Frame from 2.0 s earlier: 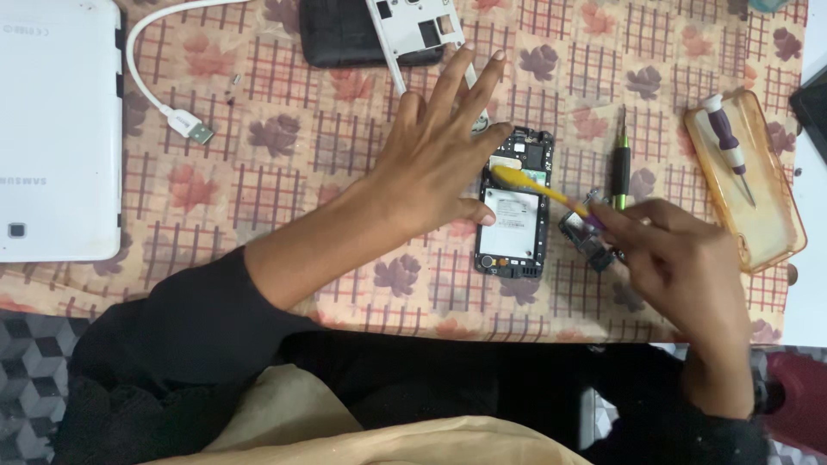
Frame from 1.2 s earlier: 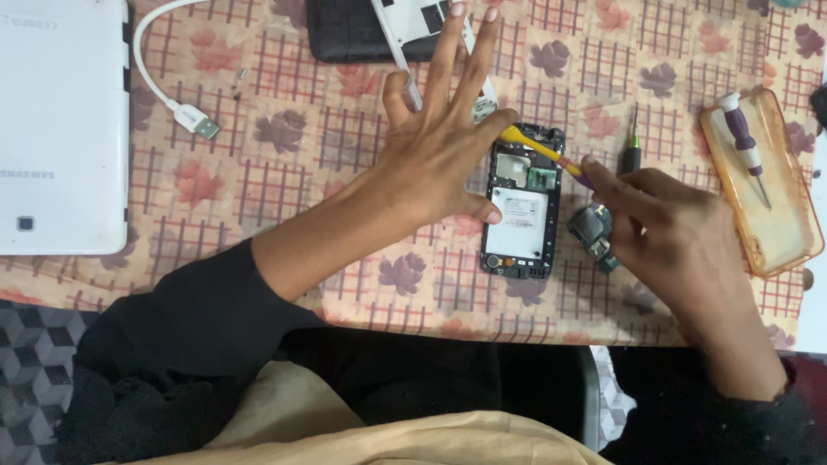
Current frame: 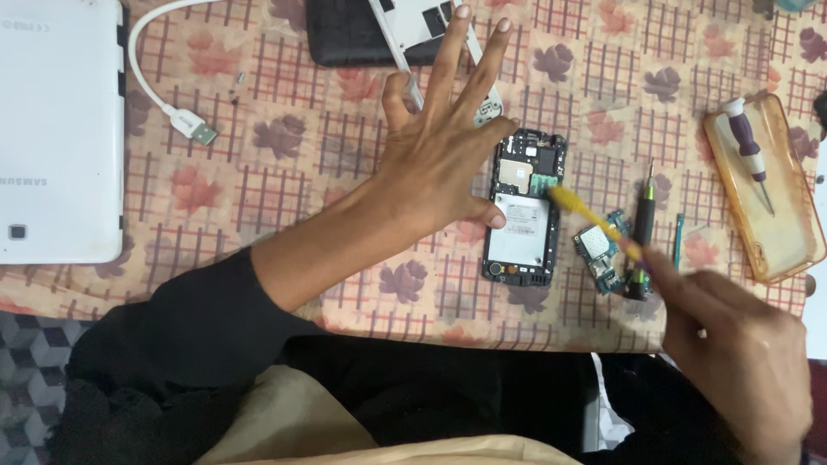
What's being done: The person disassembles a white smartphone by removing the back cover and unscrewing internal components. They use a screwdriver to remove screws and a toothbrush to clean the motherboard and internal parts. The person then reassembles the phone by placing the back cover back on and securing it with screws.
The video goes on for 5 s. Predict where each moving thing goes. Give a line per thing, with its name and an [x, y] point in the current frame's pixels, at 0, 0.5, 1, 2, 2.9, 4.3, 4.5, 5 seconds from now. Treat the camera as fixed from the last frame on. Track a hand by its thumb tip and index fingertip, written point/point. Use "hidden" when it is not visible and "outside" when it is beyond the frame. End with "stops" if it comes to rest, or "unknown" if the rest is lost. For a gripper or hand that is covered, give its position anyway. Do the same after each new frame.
yellow and purple toothbrush: [631, 251] [622, 336] [668, 278] [711, 217] stops
phone motherboard with metal shields: [602, 251] [602, 251] [602, 251] [603, 235] [529, 181] [536, 163] stops
L-shaped teal circuit board: [677, 256] [677, 256] [677, 256] [677, 256] [677, 256] [677, 256] [677, 256] [705, 301]
left hand: [496, 222]/[505, 135] [494, 225]/[502, 131] [500, 223]/[507, 131] [511, 217]/[503, 126] [499, 218]/[500, 131] [497, 218]/[509, 126] [498, 211]/[507, 135] [515, 246]/[530, 212]
right hand: [673, 294]/[649, 252] [666, 375]/[636, 330] [689, 301]/[680, 286] [614, 266]/[627, 245] [544, 213]/[544, 202] [620, 197]/[602, 178] [707, 277]/[700, 251] [681, 308]/[694, 285]

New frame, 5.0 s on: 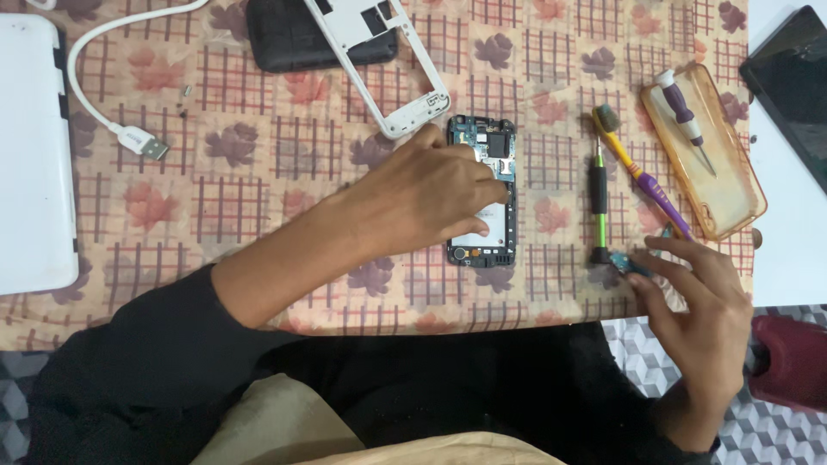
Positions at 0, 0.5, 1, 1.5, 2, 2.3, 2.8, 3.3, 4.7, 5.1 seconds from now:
L-shaped teal circuit board: [638, 262] [516, 273] [498, 241] [501, 239] [504, 238] [504, 240] [510, 227] [514, 225] [497, 265] hidden
white phone mid-frame: [379, 49] [379, 49] [379, 49] [379, 49] [379, 49] [379, 49] [379, 49] [379, 49] [449, 120] [484, 220]
left hand: [476, 233]/[487, 199] [474, 243]/[483, 205] [477, 245]/[477, 209] [479, 251]/[481, 220] [481, 254]/[484, 237] [476, 257]/[473, 240] [468, 240]/[461, 249] [470, 235]/[470, 247] [409, 197]/[434, 188] [427, 270]/[447, 253]
right hand: [636, 276]/[646, 254] [515, 298]/[520, 271] [503, 278]/[498, 257] [502, 275]/[494, 262] [500, 273]/[493, 264] [500, 277]/[491, 264] [500, 280]/[491, 269] [503, 281]/[491, 267] [555, 271]/[560, 249] [548, 271]/[556, 249]

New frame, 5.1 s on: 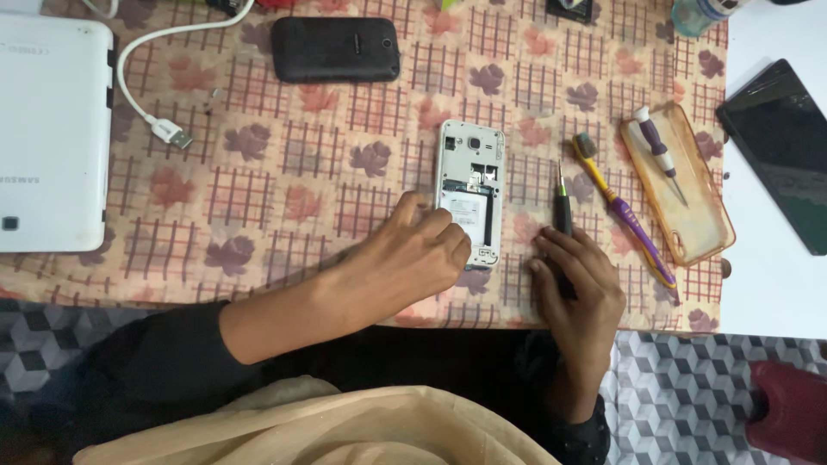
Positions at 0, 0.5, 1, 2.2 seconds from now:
opened smartphone body: [468, 200] [468, 200] [468, 200] [537, 349]
white phone mid-frame: [468, 192] [472, 201] [474, 198] [534, 350]
left hand: [423, 252]/[442, 238] [443, 276]/[459, 240] [448, 290]/[461, 242] [467, 307]/[482, 280]
right hand: [535, 262]/[543, 242] [498, 284]/[487, 256] [499, 280]/[488, 253] [583, 359]/[607, 350]

